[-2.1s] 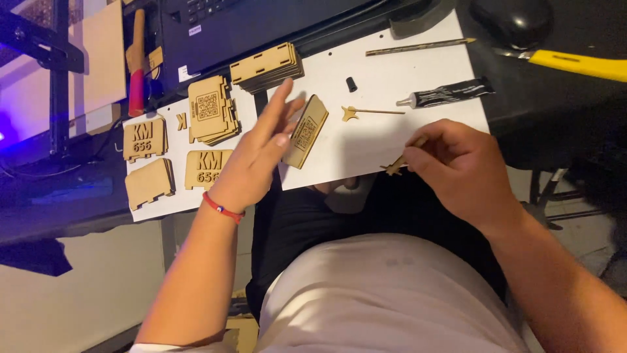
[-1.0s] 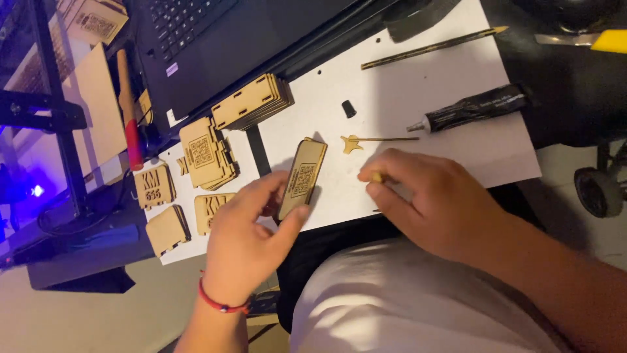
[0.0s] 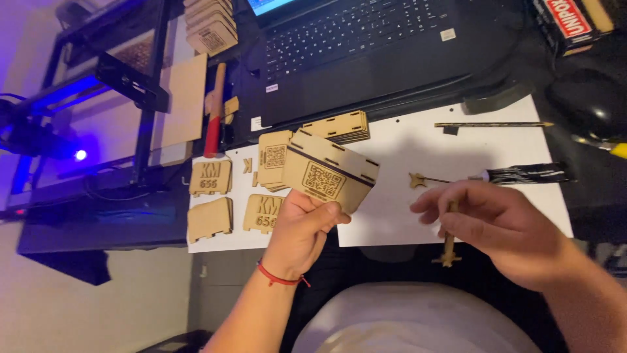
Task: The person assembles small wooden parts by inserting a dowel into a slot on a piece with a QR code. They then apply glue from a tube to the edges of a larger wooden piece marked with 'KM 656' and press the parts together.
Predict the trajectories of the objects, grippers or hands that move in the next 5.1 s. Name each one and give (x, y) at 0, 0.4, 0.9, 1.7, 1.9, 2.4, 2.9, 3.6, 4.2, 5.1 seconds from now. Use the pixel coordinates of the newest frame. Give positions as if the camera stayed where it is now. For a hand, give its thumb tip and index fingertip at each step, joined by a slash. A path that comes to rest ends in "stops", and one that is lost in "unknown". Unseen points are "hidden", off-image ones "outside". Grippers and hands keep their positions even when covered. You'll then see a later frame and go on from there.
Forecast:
wooden QR code panel with slotted base: (329, 172) (351, 196) (350, 180) (352, 191) (344, 199) (344, 174) (339, 208) stops
small T-shaped wooden stick: (450, 235) (480, 271) (478, 271) (464, 268) (463, 267) (464, 273) (475, 275) (448, 275) (431, 250) (433, 184)
wooden KM 656 panel: (265, 213) (265, 213) (265, 213) (265, 213) (265, 213) (265, 213) (265, 213) (274, 215) (348, 238) (392, 218)
left hand: (339, 209)/(346, 217) (308, 201)/(323, 202) (330, 199)/(347, 198) (335, 213)/(348, 213) (329, 219)/(335, 217) (320, 178)/(326, 168) (324, 237)/(336, 234) (286, 236)/(258, 195) (349, 276)/(331, 233) (360, 214)/(386, 208)
right hand: (446, 221)/(442, 225) (470, 254)/(468, 264) (470, 254)/(467, 260) (456, 252)/(453, 257) (454, 254)/(450, 257) (455, 258)/(453, 265) (467, 264)/(465, 265) (439, 270)/(441, 272) (407, 259)/(409, 266) (430, 194)/(437, 197)

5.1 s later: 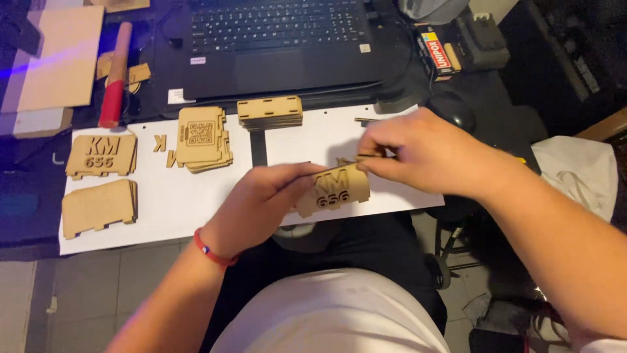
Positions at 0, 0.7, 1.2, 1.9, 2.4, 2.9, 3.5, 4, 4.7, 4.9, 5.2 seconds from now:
small T-shaped wooden stick: (364, 159) (362, 147) (361, 141) (365, 138) stops
wooden KM 656 panel: (332, 189) (319, 182) (287, 202) (311, 204) (313, 207) (313, 212) (292, 206) (294, 206) (295, 211) stops
black glue tube: (403, 161) (403, 161) (407, 161) (412, 160) (424, 159) (421, 223) (443, 203) (405, 188) (409, 192) (414, 189) (423, 184)
left hand: (310, 180)/(329, 177) (303, 219)/(302, 173) (268, 231)/(276, 192) (313, 247)/(315, 188) (311, 246)/(317, 191) (314, 253)/(320, 194) (299, 248)/(309, 195) (301, 247)/(309, 195) (303, 251)/(312, 200) stops
right hand: (366, 164)/(372, 166) (402, 150)/(391, 150) (369, 135)/(365, 133) (422, 163)/(420, 159) (429, 170)/(414, 156) (446, 229)/(438, 221) (429, 214)/(435, 185) (390, 195)/(390, 182) (393, 196)/(391, 184) (398, 193)/(395, 179) (409, 188)/(408, 174)

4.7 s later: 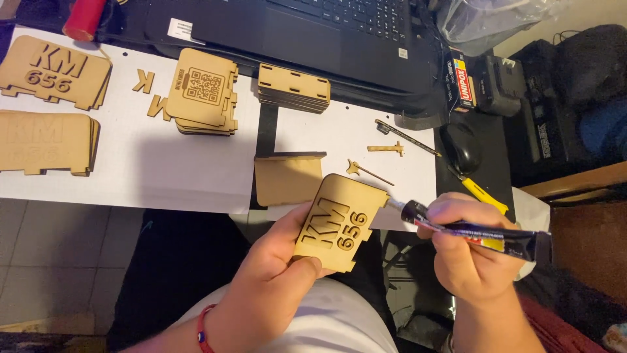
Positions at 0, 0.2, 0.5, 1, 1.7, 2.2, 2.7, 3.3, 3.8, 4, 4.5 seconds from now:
black glue tube: (472, 233) (476, 230) (487, 228) (494, 233) (486, 228) (445, 275) (453, 280) (454, 281) (465, 259) (485, 263) (424, 312)
left hand: (321, 265)/(340, 207) (326, 268)/(346, 209) (320, 269)/(344, 209) (319, 266)/(345, 209) (321, 269)/(349, 214) (323, 270)/(351, 215) (321, 269)/(349, 214) (321, 270)/(352, 215) (322, 269)/(352, 213) (323, 271)/(354, 214) (325, 266)/(349, 209)
right hand: (443, 230)/(437, 214) (446, 227)/(442, 209) (460, 224)/(456, 208) (464, 233)/(458, 217) (457, 224)/(455, 209) (419, 281)/(414, 261) (423, 287)/(418, 271) (422, 283)/(416, 265) (435, 257)/(427, 242) (456, 258)/(453, 243) (396, 319)/(393, 297)

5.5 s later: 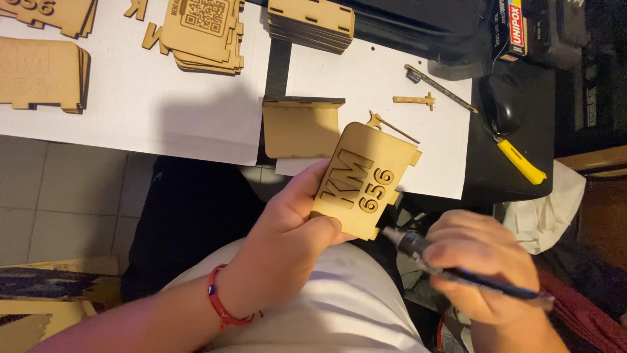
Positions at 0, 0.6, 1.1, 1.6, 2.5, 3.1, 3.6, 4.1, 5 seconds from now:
wooden KM 656 panel: (364, 180) (368, 182) (361, 175) (402, 301) outside outside outside outside outside
black glue tube: (466, 273) (496, 257) (580, 287) outside outside outside outside outside outside
left hand: (333, 230)/(368, 170) (337, 231)/(369, 169) (331, 214)/(355, 162) (380, 280)/(389, 267) outside outside outside outside outside
right hand: (434, 280)/(428, 260) (457, 255)/(450, 237) unknown

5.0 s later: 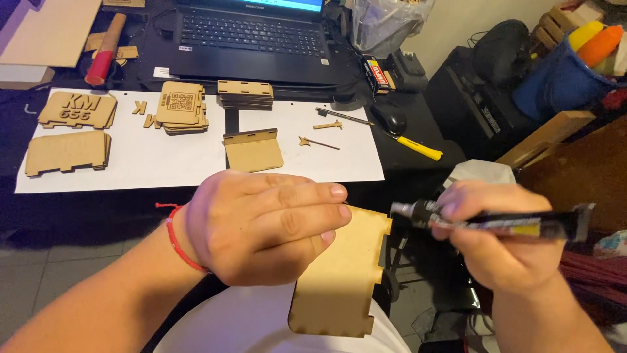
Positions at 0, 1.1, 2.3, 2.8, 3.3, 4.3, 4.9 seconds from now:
wooden KM 656 panel: (339, 271) (334, 253) (332, 254) (333, 253) (328, 222) stops
black glue tube: (498, 222) (478, 261) (477, 273) (479, 267) (499, 295) (468, 272) (465, 255)
left hand: (328, 221)/(340, 214) (322, 206)/(330, 203) (319, 204)/(327, 205) (318, 204)/(327, 201) (304, 190)/(313, 191) (303, 180)/(309, 184) (300, 183)/(310, 187)
right hand: (457, 233)/(453, 218) (439, 276)/(434, 261) (441, 285)/(432, 270) (457, 282)/(445, 264) (476, 309)/(465, 284) (438, 292)/(425, 274) (437, 281)/(426, 266)

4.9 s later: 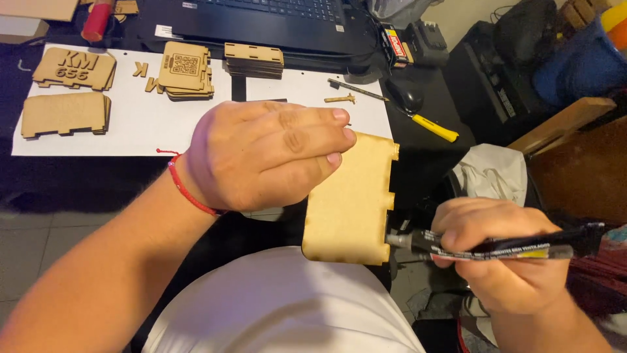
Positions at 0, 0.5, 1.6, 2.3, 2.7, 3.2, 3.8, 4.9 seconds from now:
wooden KM 656 panel: (350, 197) (350, 198) (330, 208) (331, 210) (332, 210) (336, 210) stops
black glue tube: (500, 246) (505, 270) (517, 251) (511, 247) (509, 246) (503, 241) (498, 222) (512, 237)
left hand: (323, 158)/(332, 163) (324, 158)/(332, 162) (288, 158)/(289, 165) (287, 160)/(290, 168) (289, 158)/(293, 165) (293, 155)/(302, 163) stops
right hand: (466, 271)/(452, 255) (472, 284)/(456, 267) (521, 270)/(475, 245) (511, 271)/(469, 244) (514, 269)/(469, 243) (516, 262)/(473, 241) (507, 234)/(469, 219) (519, 255)/(487, 227)

